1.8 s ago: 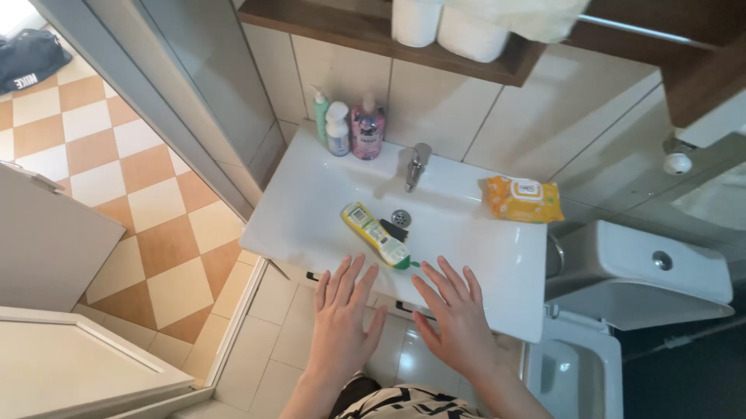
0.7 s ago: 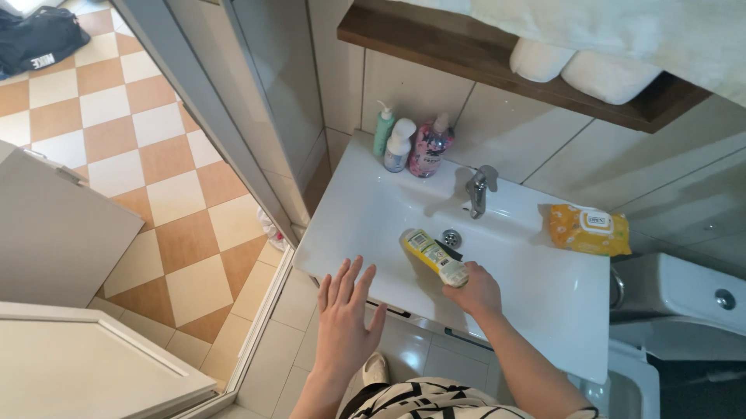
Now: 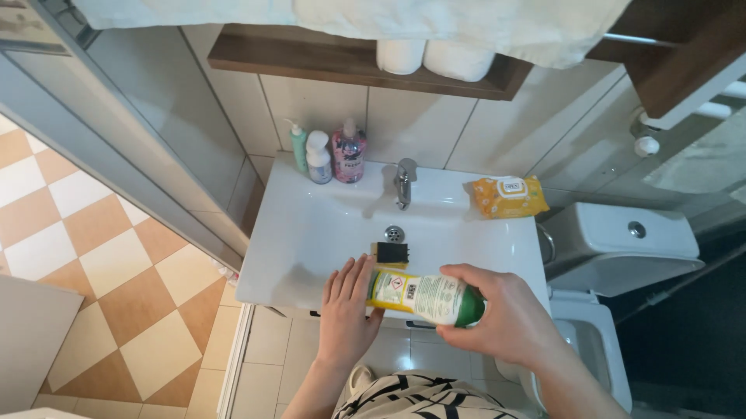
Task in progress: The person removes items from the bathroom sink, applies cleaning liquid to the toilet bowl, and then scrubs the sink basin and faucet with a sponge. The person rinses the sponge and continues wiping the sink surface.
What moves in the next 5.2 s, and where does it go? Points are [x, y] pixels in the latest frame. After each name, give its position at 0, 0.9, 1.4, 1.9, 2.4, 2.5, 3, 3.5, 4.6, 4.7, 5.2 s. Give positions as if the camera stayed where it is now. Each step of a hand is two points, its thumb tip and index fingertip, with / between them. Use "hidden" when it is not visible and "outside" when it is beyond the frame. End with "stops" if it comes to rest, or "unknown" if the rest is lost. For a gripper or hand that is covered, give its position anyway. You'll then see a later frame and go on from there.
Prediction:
yellow Cif cleaner bottle with green cap: [424, 297] [707, 387] outside outside outside outside [728, 358] [716, 348] [718, 353] [732, 353] outside
left hand: [375, 305]/[371, 259] [621, 405]/[606, 367] [733, 414]/[709, 369] [707, 333]/[694, 308] [720, 343]/[694, 316] [738, 364]/[709, 337] outside/[697, 392] [717, 413]/[688, 387] [717, 397]/[688, 373] [714, 394]/[685, 370] [659, 285]/[650, 257]
right hand: [443, 330]/[441, 272] outside/[663, 327] outside outside [740, 402]/outside [737, 399]/[744, 383] [704, 379]/[702, 363] [694, 369]/[698, 360] [695, 376]/[694, 366] [708, 375]/[707, 366] [743, 361]/outside

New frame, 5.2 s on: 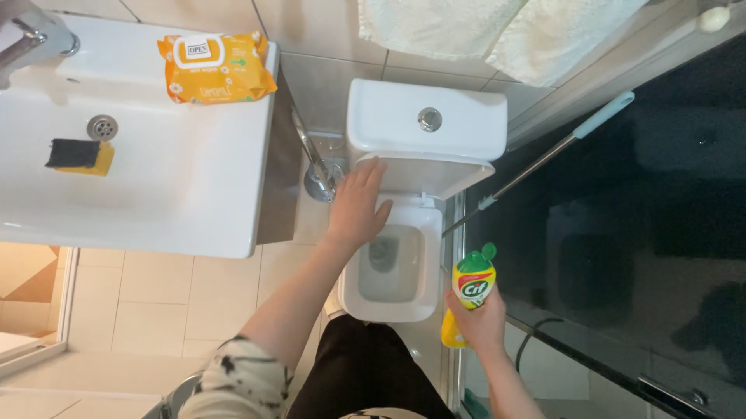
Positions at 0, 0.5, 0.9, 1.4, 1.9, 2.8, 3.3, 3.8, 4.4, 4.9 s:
yellow Cif cleaner bottle with green cap: [471, 291] [501, 310] [485, 313] [464, 321] [459, 330] [437, 311] [216, 392] outside outside outside
white toilet lid: [424, 177] [422, 206] [400, 254] [392, 253] [391, 250] [381, 253] stops
chrome faucet lever: [29, 29] [29, 29] [29, 29] [29, 29] [29, 29] [29, 29] [29, 29] [29, 29] [29, 29] [11, 10]
left hand: [387, 202]/[384, 165] [392, 230]/[399, 196] [370, 331]/[380, 303] [365, 329]/[368, 311] [369, 320]/[368, 306] [307, 360]/[291, 325] outside outside outside outside
right hand: [449, 293]/[467, 278] [473, 307]/[495, 299] [463, 314]/[482, 304] [445, 328]/[468, 310] [443, 339]/[458, 319] [413, 330]/[433, 290] [194, 415]/[189, 387] outside outside outside

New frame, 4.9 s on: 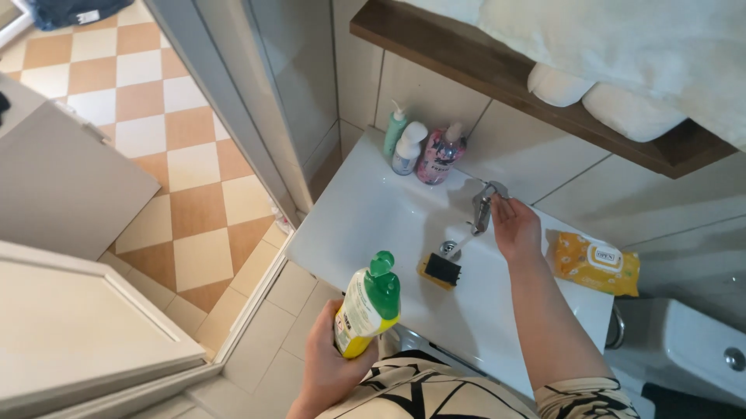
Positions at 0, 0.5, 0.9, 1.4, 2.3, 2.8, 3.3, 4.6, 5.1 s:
yellow Cif cleaner bottle with green cap: [366, 310] [332, 253] [337, 249] [360, 240] [359, 225] [356, 225] [389, 219] [461, 169] [459, 189]
yellow sponge with dark scouring pad: [439, 271] [436, 260] [459, 243] [454, 239] [485, 216] [477, 233] [464, 287] [510, 291] [507, 284]
left hand: [377, 338]/[361, 318] [331, 280]/[327, 256] [330, 276]/[329, 251] [355, 265]/[352, 242] [357, 252]/[350, 232] [343, 252]/[343, 225] [359, 236]/[357, 209] [435, 176]/[453, 157] [437, 193]/[446, 182]
right hand: [512, 201]/[504, 194] [441, 274]/[443, 249] [465, 242]/[462, 235] [457, 223]/[461, 230] [485, 215]/[484, 205] [478, 238]/[466, 237] [458, 281]/[459, 277] [501, 290]/[502, 283] [499, 282]/[503, 274]

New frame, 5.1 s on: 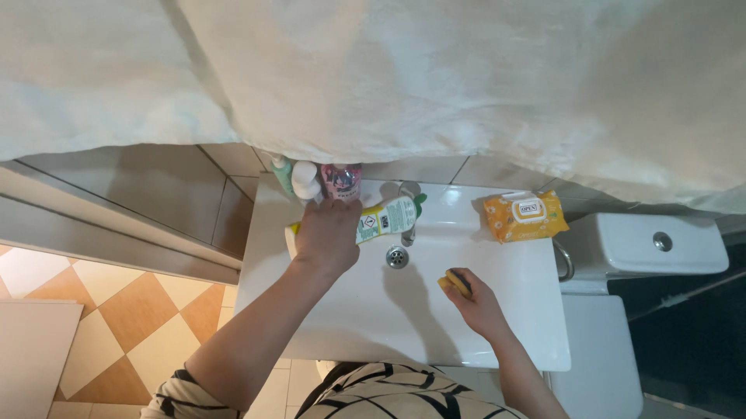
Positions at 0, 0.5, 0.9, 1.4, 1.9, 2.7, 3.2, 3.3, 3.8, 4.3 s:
yellow Cif cleaner bottle with green cap: [366, 223] [358, 235] [292, 292] [308, 328] [296, 350] [520, 316] [429, 348] [400, 352] [280, 366] [224, 355]
yellow sponge with dark scouring pad: [455, 283] [450, 273] [464, 280] [455, 291] [471, 333] [579, 349] [566, 336] [558, 328] [493, 306] [418, 303]
left hand: [345, 238]/[351, 221] [344, 259]/[342, 234] [272, 322]/[273, 293] [283, 353]/[283, 328] [270, 370]/[276, 342] [487, 328]/[498, 311] [411, 384]/[403, 348] [396, 397]/[375, 355] [275, 416]/[250, 379] [224, 405]/[199, 377]
right hand: [445, 287]/[447, 273] [438, 276]/[442, 266] [449, 283]/[455, 271] [440, 295]/[444, 285] [457, 336]/[464, 324] [596, 358]/[597, 347] [584, 343]/[582, 331] [574, 338]/[574, 326] [494, 314]/[496, 302] [406, 310]/[406, 293]

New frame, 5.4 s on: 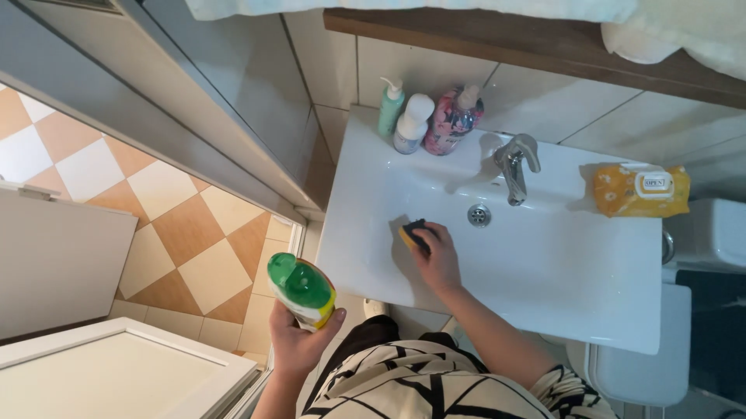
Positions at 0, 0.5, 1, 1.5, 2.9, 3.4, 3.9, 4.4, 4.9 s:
yellow Cif cleaner bottle with green cap: [303, 292] [345, 289] [533, 321] outside outside [700, 335] [694, 335] stops
yellow sponge with dark scouring pad: [414, 235] [439, 243] stops
left hand: [340, 310]/[319, 295] [380, 319]/[357, 300] [577, 379]/[554, 324] outside outside outside outside outside [659, 208]/[616, 184]
right hand: [417, 246]/[415, 232] [453, 264]/[450, 243] [623, 343]/[610, 335] outside outside [724, 352]/[723, 336] outside outside [699, 205]/[708, 178]

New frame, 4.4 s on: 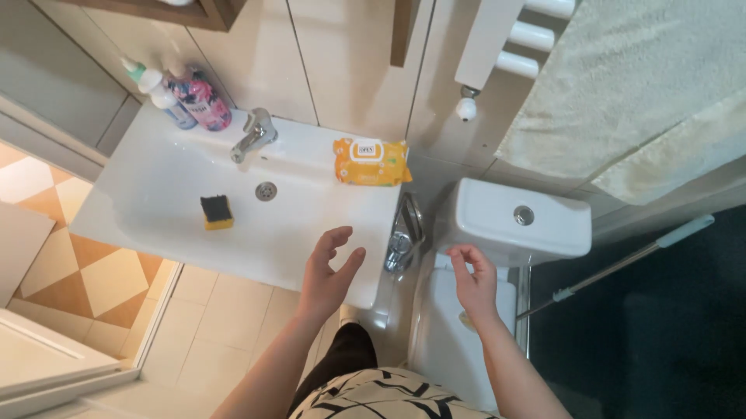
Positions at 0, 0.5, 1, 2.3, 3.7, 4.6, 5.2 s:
orange pack of wet wipes: [372, 162] [371, 162] [377, 201] [497, 213] [506, 214] stops
left hand: [363, 250]/[349, 232] [352, 171]/[332, 155] [354, 183]/[334, 190] [471, 223]/[469, 200] [49, 224]/[46, 192] [9, 163]/[2, 141] [115, 81]/[120, 61]
right hand: [454, 250]/[448, 252] [393, 172]/[409, 152] [390, 209]/[410, 195] [526, 228]/[547, 212] [146, 220]/[139, 196] [115, 142]/[113, 147] [121, 91]/[122, 50]

